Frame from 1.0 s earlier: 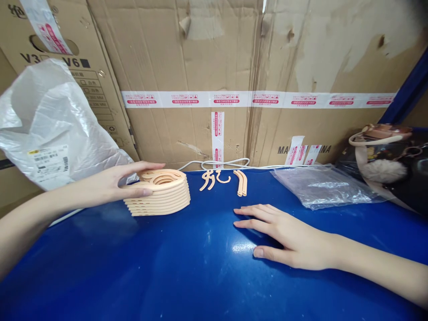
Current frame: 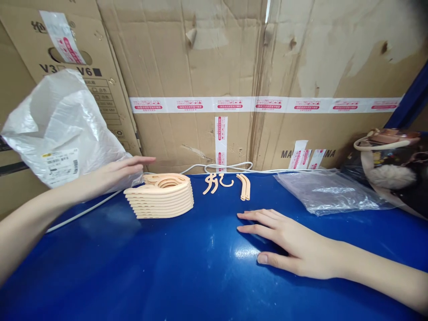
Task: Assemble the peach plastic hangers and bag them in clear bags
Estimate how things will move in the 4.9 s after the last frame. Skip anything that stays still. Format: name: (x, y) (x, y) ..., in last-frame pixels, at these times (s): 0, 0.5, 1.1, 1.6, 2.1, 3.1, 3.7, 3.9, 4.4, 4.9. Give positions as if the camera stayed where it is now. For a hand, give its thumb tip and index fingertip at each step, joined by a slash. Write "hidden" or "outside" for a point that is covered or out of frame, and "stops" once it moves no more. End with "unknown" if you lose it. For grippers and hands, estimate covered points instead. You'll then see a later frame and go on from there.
long peach hanger arm: (243, 186) (243, 186) (243, 186) (243, 186) (254, 184) (253, 262) stops
long peach hanger arm: (248, 185) (248, 185) (248, 185) (248, 185) (257, 183) (249, 251) (246, 250) (245, 250) (248, 247) (248, 247)
peach plastic hanger hook: (225, 182) (225, 182) (225, 182) (225, 182) (225, 182) (231, 188) (250, 228) stops
small peach hanger clip: (215, 185) (215, 185) (215, 185) (215, 185) (215, 185) (215, 185) (215, 185) (214, 184) (215, 201) (217, 214)
small peach hanger clip: (209, 185) (209, 185) (209, 185) (209, 185) (209, 185) (209, 185) (209, 185) (208, 184) (213, 197) (216, 208)
left hand: (149, 165)/(156, 160) (153, 177)/(151, 178) (149, 163)/(157, 152) (224, 264)/(239, 233) (224, 264)/(238, 234) (225, 266)/(236, 244) (222, 267)/(226, 263) (221, 267)/(224, 263) (217, 236)/(222, 232) (207, 227)/(216, 223)
right hand: (260, 263)/(237, 231) (260, 263)/(237, 232) (259, 263)/(238, 232) (255, 239)/(242, 224) (248, 180)/(247, 180) (233, 197)/(232, 194) (232, 190)/(228, 188) (215, 175)/(205, 178) (221, 189)/(215, 192) (229, 211)/(227, 208)

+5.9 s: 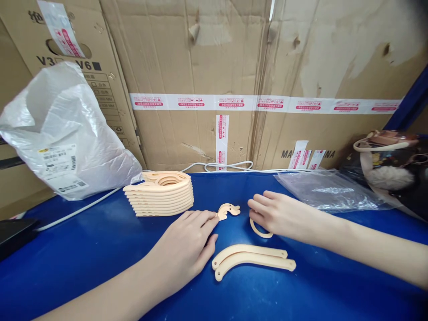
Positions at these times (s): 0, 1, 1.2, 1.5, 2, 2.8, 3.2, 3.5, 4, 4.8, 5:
long peach hanger arm: (254, 259) (262, 257) (251, 228) (209, 226) (211, 233) (216, 233) (216, 232) (213, 233) (211, 233) (200, 240) (205, 243)
long peach hanger arm: (249, 249) (249, 249) (249, 249) (249, 249) (249, 249) (249, 249) (249, 249) (249, 249) (249, 249) (249, 241) (247, 240)
peach plastic hanger hook: (256, 228) (248, 195) (250, 194) (247, 199) (251, 199) (249, 201) (251, 203) (251, 203) (251, 200) (238, 194) (242, 198)
small peach hanger clip: (223, 215) (231, 212) stops
left hand: (214, 233)/(223, 221) (242, 248)/(237, 250) (235, 216)/(228, 220) (220, 194)/(224, 207) (230, 230)/(228, 237) (230, 236)/(234, 243) (230, 233)/(239, 233) (229, 232)/(235, 234) (228, 233)/(232, 230) (224, 230)/(234, 215) (232, 231)/(230, 225)
right hand: (259, 215)/(259, 223) (243, 206)/(245, 209) (243, 206)/(245, 208) (241, 211)/(243, 214) (248, 207)/(241, 188) (247, 213)/(242, 210) (248, 218)/(244, 216) (245, 217)/(244, 219) (243, 213)/(244, 217) (244, 238)/(247, 224) (242, 245)/(236, 242)

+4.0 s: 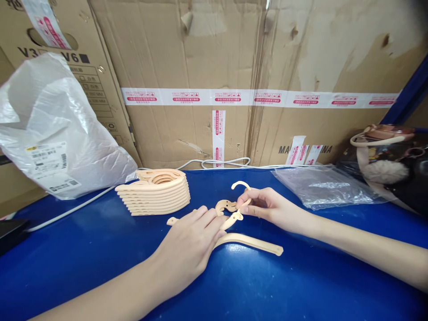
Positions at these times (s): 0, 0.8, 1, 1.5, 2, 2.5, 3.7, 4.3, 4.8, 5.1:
long peach hanger arm: (205, 229) (194, 236) (199, 239) (196, 248) (195, 250) (195, 250) (188, 244) (186, 239) (233, 255) (247, 236)
long peach hanger arm: (246, 240) (243, 237) (241, 236) (259, 222) (256, 225) (257, 225) (259, 230) (248, 214) (239, 192) (246, 192)
peach plastic hanger hook: (245, 195) (232, 189) (236, 193) (209, 198) (229, 200) (228, 199) (224, 203) (231, 204) (234, 202) (245, 199)
left hand: (222, 229)/(227, 226) (218, 226)/(228, 211) (226, 226)/(224, 221) (230, 214)/(226, 227) (231, 217)/(232, 222) (234, 219)/(232, 224) (230, 227)/(227, 240) (225, 233)/(225, 223) (234, 255)/(236, 249) (233, 254)/(241, 227)
right hand: (237, 209)/(238, 212) (237, 234)/(241, 219) (236, 241)/(230, 238) (241, 222)/(244, 226) (239, 229)/(236, 233) (236, 231)/(235, 228) (238, 235)/(242, 240) (239, 227)/(246, 223) (244, 206)/(243, 212) (250, 199)/(245, 199)

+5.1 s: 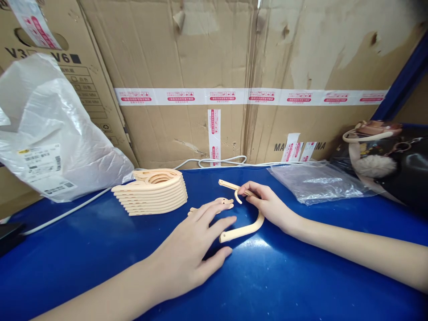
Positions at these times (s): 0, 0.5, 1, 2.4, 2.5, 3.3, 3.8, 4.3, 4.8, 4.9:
long peach hanger arm: (243, 232) (236, 223) (237, 229) (238, 215) (237, 215) (236, 219) (234, 222) (233, 219) (231, 216) (233, 220)
long peach hanger arm: (240, 189) (237, 196) (241, 189) (247, 181) (247, 181) (244, 187) (241, 192) (234, 186) (226, 187) (227, 182)
peach plastic hanger hook: (240, 196) (238, 204) (239, 196) (245, 191) (245, 191) (241, 195) (239, 199) (235, 194) (229, 194) (229, 191)
small peach hanger clip: (211, 212) (212, 215) (208, 218) (210, 214) (209, 215) (209, 221) (209, 225) hidden hidden hidden
left hand: (228, 248)/(236, 222) (207, 227)/(223, 217) (191, 215)/(218, 203) (217, 222)/(209, 227) (216, 220)/(209, 228) (212, 222)/(208, 222) (214, 225)/(204, 224) (219, 227)/(215, 217) (217, 227)/(213, 215) (218, 234)/(211, 226)
right hand: (245, 195)/(240, 196) (245, 196)/(236, 204) (230, 234)/(235, 234) (234, 222)/(223, 210) (233, 223)/(223, 210) (233, 227)/(223, 219) (233, 228)/(224, 225) (231, 225)/(226, 215) (240, 193)/(233, 196) (241, 192)/(232, 192)

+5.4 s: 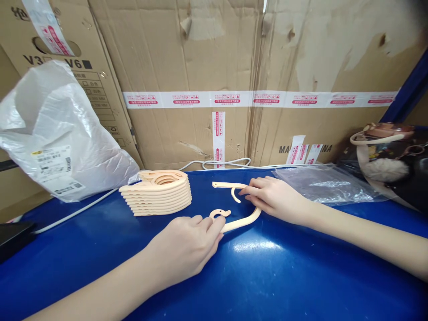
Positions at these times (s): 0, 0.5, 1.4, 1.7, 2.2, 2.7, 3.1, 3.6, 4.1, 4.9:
long peach hanger arm: (239, 224) (244, 239) (242, 232) (241, 226) (239, 229) (241, 238) (238, 255) (220, 270) (206, 245) (209, 212)
long peach hanger arm: (237, 185) (238, 185) (246, 182) (245, 183) (236, 192) (238, 211) (237, 223) (246, 253) (231, 246) (224, 239)
peach plastic hanger hook: (237, 193) (238, 193) (242, 188) (241, 189) (234, 201) (239, 214) (244, 229) (233, 242) (225, 232) (217, 227)
small peach hanger clip: hidden (193, 209) (235, 219) (237, 217) (228, 224) (235, 232) (232, 238) (226, 249) (224, 221) (222, 212)
small peach hanger clip: (217, 212) (217, 212) (217, 212) (217, 212) (217, 212) (217, 212) (217, 212) (217, 207) (278, 209) (262, 219)
left hand: (220, 233)/(221, 223) (220, 254)/(226, 250) (225, 241)/(229, 239) (219, 229)/(226, 221) (216, 233)/(228, 225) (220, 238)/(236, 226) (226, 261)/(244, 253) (212, 240)/(230, 257) (213, 229)/(223, 225) (206, 217)/(223, 215)
right hand: (249, 197)/(242, 196) (248, 200)/(243, 196) (249, 195)/(250, 195) (249, 197)/(250, 197) (244, 206)/(247, 206) (246, 216)/(247, 219) (242, 222)/(240, 220) (230, 206)/(230, 207) (262, 185)/(257, 189) (255, 222)/(241, 219)

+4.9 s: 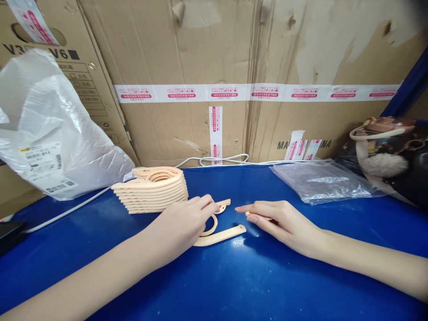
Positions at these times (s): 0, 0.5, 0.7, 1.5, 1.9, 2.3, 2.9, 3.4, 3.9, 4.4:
long peach hanger arm: (219, 237) (221, 236) (222, 229) (224, 231) (225, 232) (225, 235) (224, 234) (223, 237) stops
small peach hanger clip: (218, 210) hidden hidden hidden hidden (224, 214) stops
small peach hanger clip: (257, 217) (256, 212) (254, 213) (256, 221) (255, 223) (256, 227) (257, 227) (256, 231) (259, 231) (261, 235)
left hand: (201, 215)/(219, 212) (232, 237)/(229, 239) (231, 227)/(232, 232) (234, 234)/(239, 230) (234, 234)/(237, 235) (234, 236)/(241, 234) (234, 236)/(237, 239) (233, 238)/(235, 241) (233, 240)/(237, 244) (235, 241)/(236, 245)
right hand: (251, 220)/(237, 217) (253, 214)/(251, 221) (253, 216)/(248, 222) (250, 227)/(248, 229) (253, 228)/(254, 229) (252, 230)/(249, 226) (250, 229)/(249, 229) (251, 232)/(250, 229) (247, 239)/(255, 236) (247, 236)/(257, 239)

